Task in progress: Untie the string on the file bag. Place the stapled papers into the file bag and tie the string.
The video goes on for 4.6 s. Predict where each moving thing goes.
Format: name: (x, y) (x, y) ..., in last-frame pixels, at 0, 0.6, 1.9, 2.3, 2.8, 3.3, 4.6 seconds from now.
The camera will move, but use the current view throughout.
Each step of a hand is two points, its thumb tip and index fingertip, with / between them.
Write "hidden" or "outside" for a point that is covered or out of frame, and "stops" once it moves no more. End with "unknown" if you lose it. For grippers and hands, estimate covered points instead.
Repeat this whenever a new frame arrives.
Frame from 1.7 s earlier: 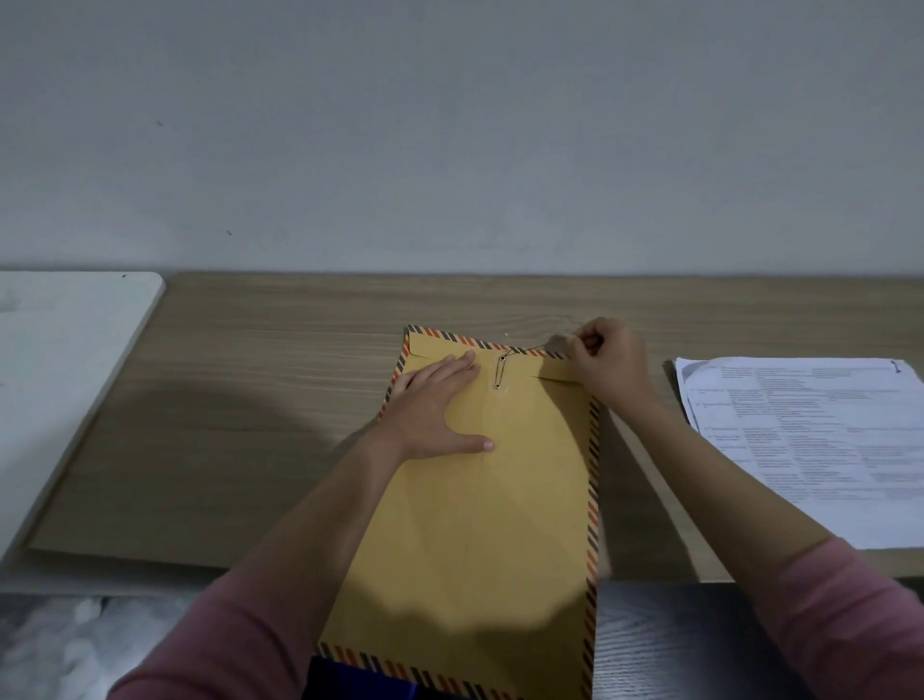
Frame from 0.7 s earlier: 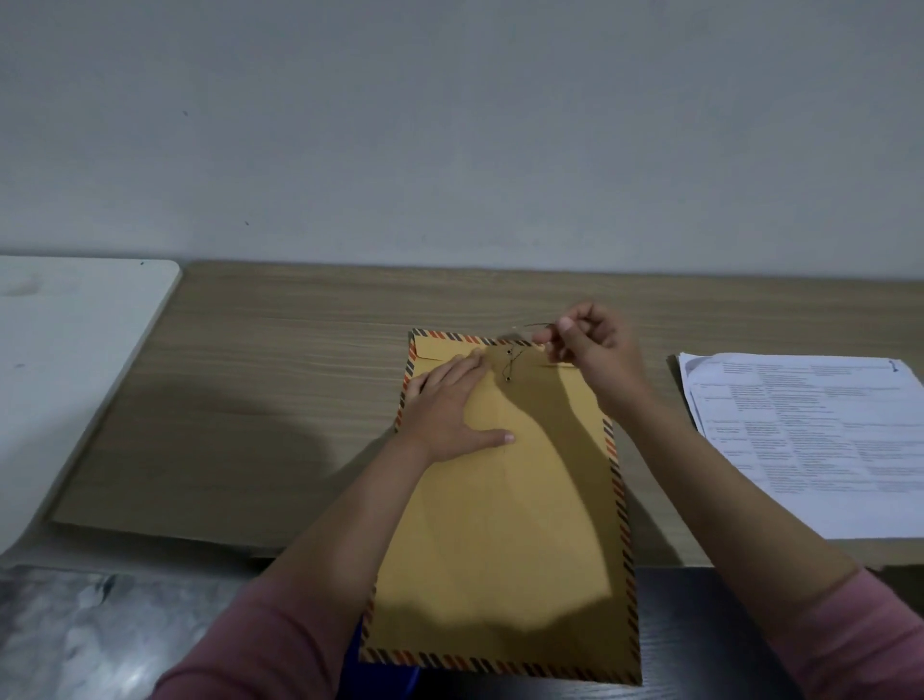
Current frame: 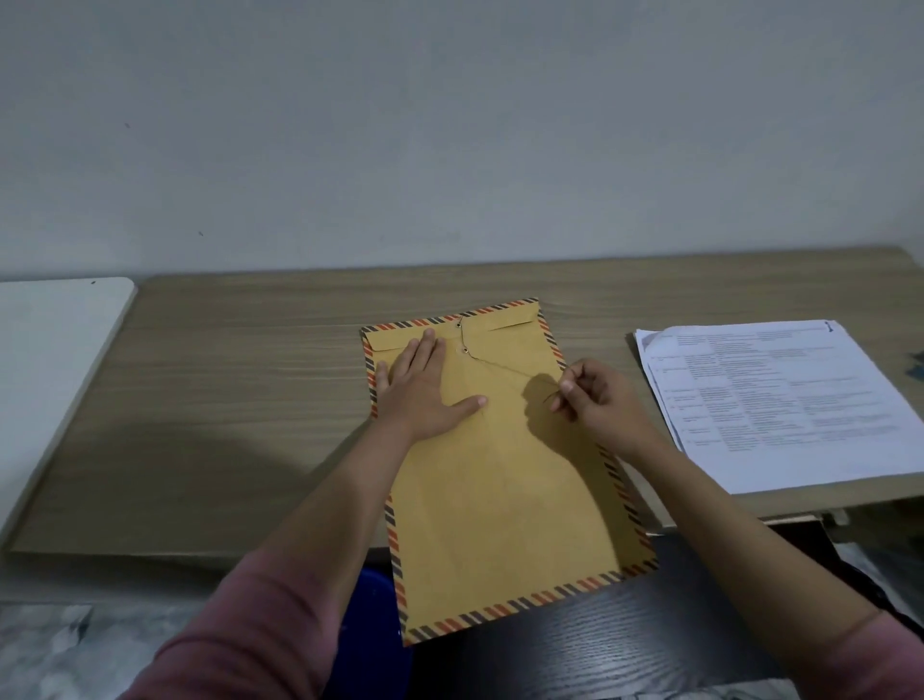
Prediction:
yellow string-tie file envelope: (488, 462) (403, 487) (431, 388) (438, 401) (438, 407) (454, 411) (481, 411)
stapled printed papers: (780, 401) (780, 401) (780, 401) (780, 401) (780, 401) (740, 399) (734, 408)
left hand: (486, 396)/(439, 336) (442, 439)/(470, 369) (577, 415)/(548, 373) (556, 407)/(578, 381) (588, 424)/(571, 399) (610, 432)/(578, 388) (571, 413)/(594, 398)
right hand: (561, 382)/(559, 389) (494, 398)/(503, 371) (602, 436)/(583, 387) (602, 435)/(583, 387) (673, 397)/(662, 368) (817, 402)/(868, 386) (856, 369)/(833, 336)

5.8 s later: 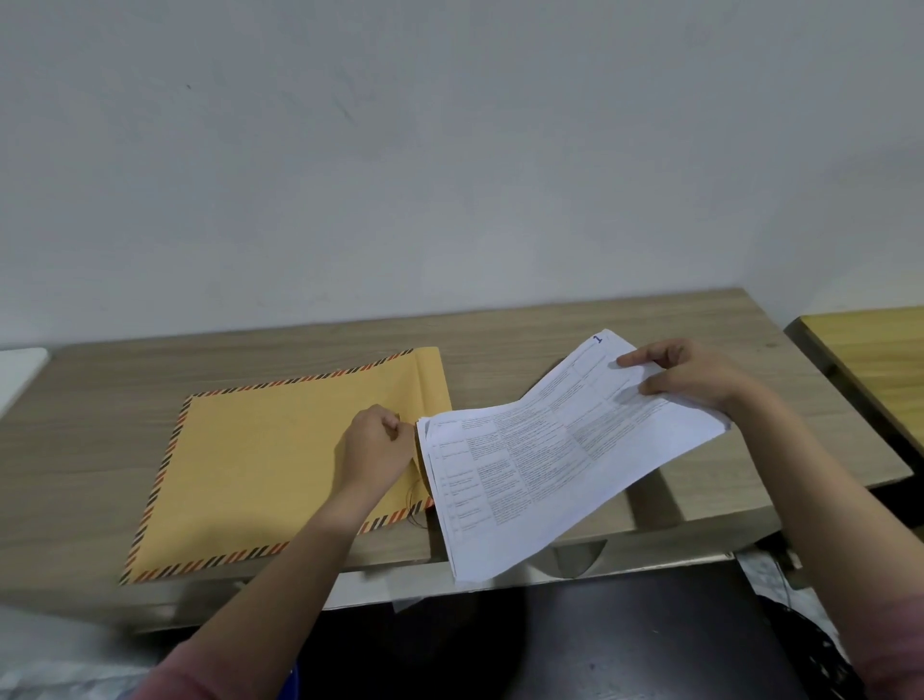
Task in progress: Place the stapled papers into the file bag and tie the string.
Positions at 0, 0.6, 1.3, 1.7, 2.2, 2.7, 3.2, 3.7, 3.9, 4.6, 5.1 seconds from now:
yellow string-tie file envelope: (293, 462) (312, 444) (335, 427) (352, 448) (360, 460) (349, 462) (341, 450) (328, 444) (331, 444) (322, 438) (327, 449)
stapled printed papers: (556, 450) (545, 399) (501, 423) (495, 425) (497, 472) (473, 443) (465, 438) (451, 433) (450, 431) (439, 422) (444, 400)
left hand: (401, 427)/(401, 435) (423, 439)/(418, 448) (438, 430)/(435, 441) (461, 410)/(458, 421) (471, 422)/(470, 435) (453, 418)/(454, 428) (449, 420)/(448, 430) (437, 424)/(437, 429) (438, 424)/(437, 430) (421, 407)/(421, 415) (430, 409)/(428, 417)
right hand: (644, 390)/(616, 368) (615, 361)/(601, 329) (583, 395)/(577, 364) (524, 416)/(518, 385) (495, 443)/(487, 434) (488, 439)/(483, 423) (497, 452)/(490, 447) (479, 449)/(478, 435) (484, 445)/(484, 443) (485, 444)/(485, 433) (467, 427)/(470, 407)

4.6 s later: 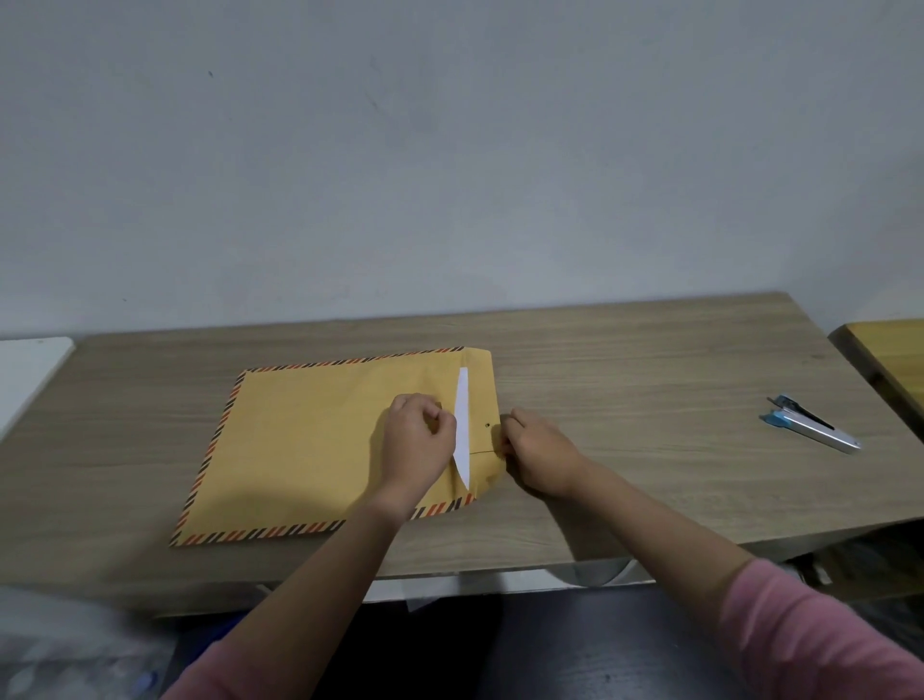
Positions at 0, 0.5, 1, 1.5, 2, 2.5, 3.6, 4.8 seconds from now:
yellow string-tie file envelope: (341, 442) (345, 454) (347, 460) (345, 459) (339, 476) (338, 489) stops
stapled printed papers: (462, 430) (467, 406) (465, 388) (462, 384) (451, 385) (445, 391) (441, 391) (437, 388)
left hand: (443, 414)/(443, 422) (452, 415)/(449, 423) (451, 454)/(442, 426) (449, 454)/(440, 428) (453, 461)/(439, 428) (450, 477)/(432, 443) (450, 473)/(431, 441) (452, 468)/(431, 435)
right hand: (508, 452)/(508, 441) (490, 435)/(493, 414) (529, 388)/(525, 388) (479, 416)/(506, 441) (481, 415)/(474, 409) (464, 413)/(471, 412) (475, 395)/(475, 392) (510, 354)/(512, 362)

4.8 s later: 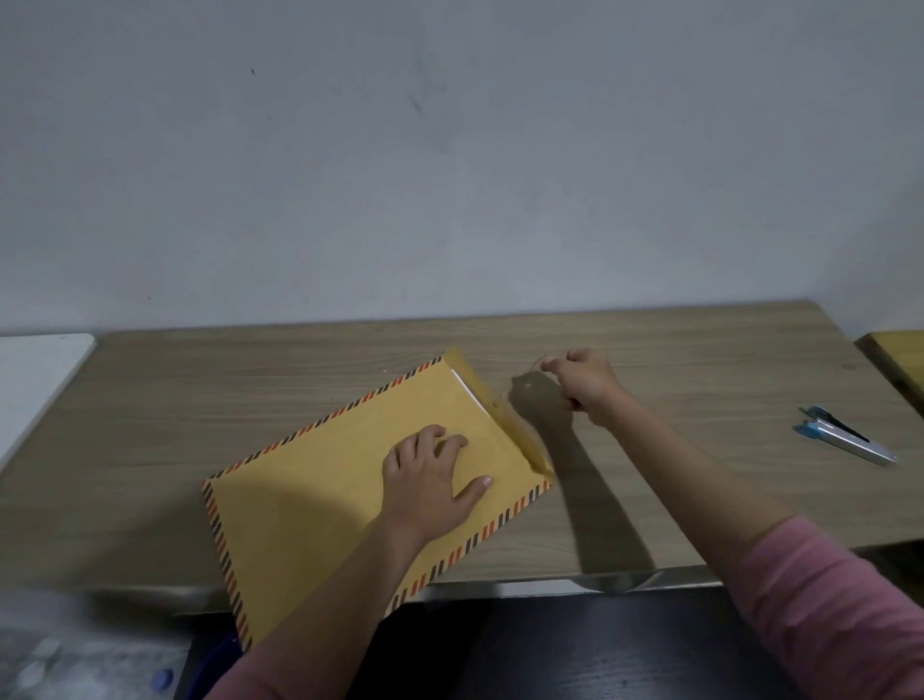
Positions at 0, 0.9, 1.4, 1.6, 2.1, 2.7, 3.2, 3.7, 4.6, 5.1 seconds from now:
yellow string-tie file envelope: (367, 491) (417, 526) (429, 549) (438, 549) (448, 552) (445, 546) (447, 540) (446, 549) stops
left hand: (487, 474)/(462, 440) (478, 455)/(445, 372) (446, 475)/(423, 398) (448, 471)/(420, 395) (449, 473)/(421, 399) (432, 442)/(425, 393) (411, 449)/(415, 393) (409, 460)/(410, 401) (407, 460)/(426, 412) (408, 460)/(425, 409)
right hand: (545, 359)/(547, 368) (486, 418)/(493, 398) (474, 424)/(477, 421) (479, 417)/(487, 420) (477, 446)/(495, 421) (459, 449)/(462, 447) (434, 436)/(420, 435) (425, 403)/(417, 401) (419, 401)/(421, 384) (425, 392)/(426, 385)

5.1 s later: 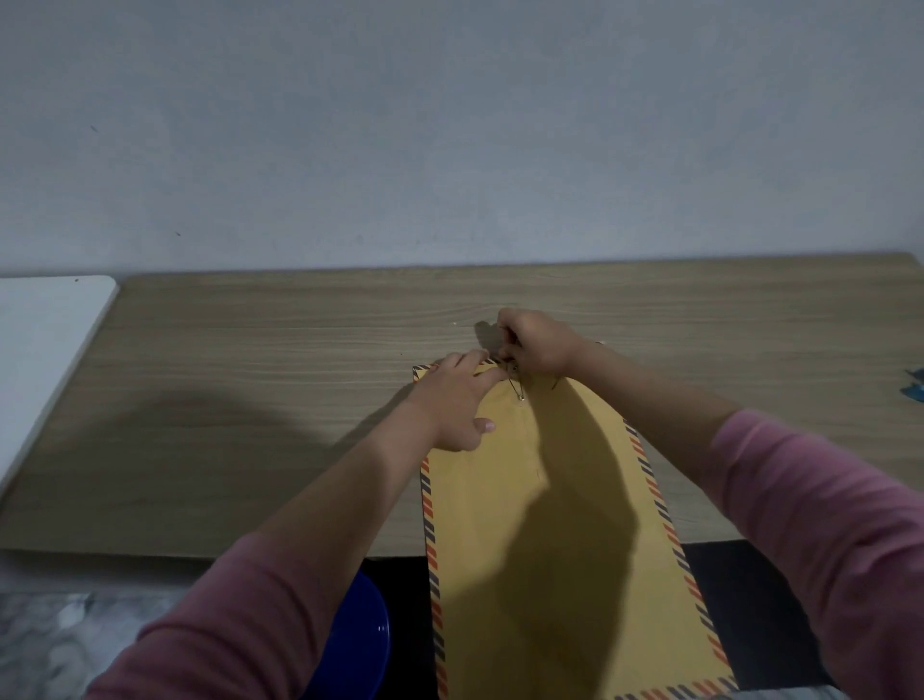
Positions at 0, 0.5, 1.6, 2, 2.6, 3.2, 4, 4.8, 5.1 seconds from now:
right hand: (504, 349)/(508, 341) (499, 352)/(502, 343) (542, 371)/(537, 373) (500, 352)/(504, 353) (525, 355)/(532, 349) (552, 403)/(554, 408) (538, 414)/(536, 415) (567, 379)/(567, 384) (519, 359)/(522, 353)

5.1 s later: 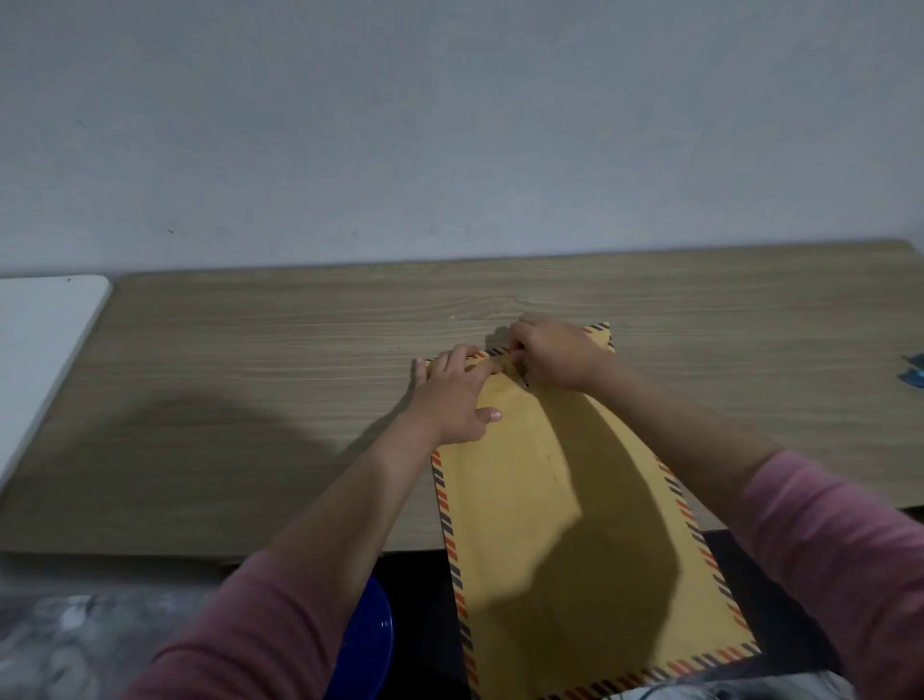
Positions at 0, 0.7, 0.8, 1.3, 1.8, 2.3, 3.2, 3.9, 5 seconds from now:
yellow string-tie file envelope: (556, 495) (560, 496) (560, 496) (561, 496) (560, 496) (557, 497) (545, 500) (514, 460) (255, 418)
left hand: (498, 408)/(499, 362) (498, 407)/(500, 359) (498, 408)/(500, 360) (498, 408)/(492, 368) (499, 408)/(510, 354) (498, 407)/(509, 354) (483, 400)/(443, 366) (546, 243)/(533, 215) (196, 401)/(161, 336)
right hand: (518, 351)/(521, 345) (513, 351)/(525, 346) (523, 349)/(535, 344) (491, 355)/(505, 347) (530, 345)/(540, 342) (538, 373)/(531, 372) (558, 399)/(577, 353) (558, 267)/(544, 213) (319, 356)/(342, 317)

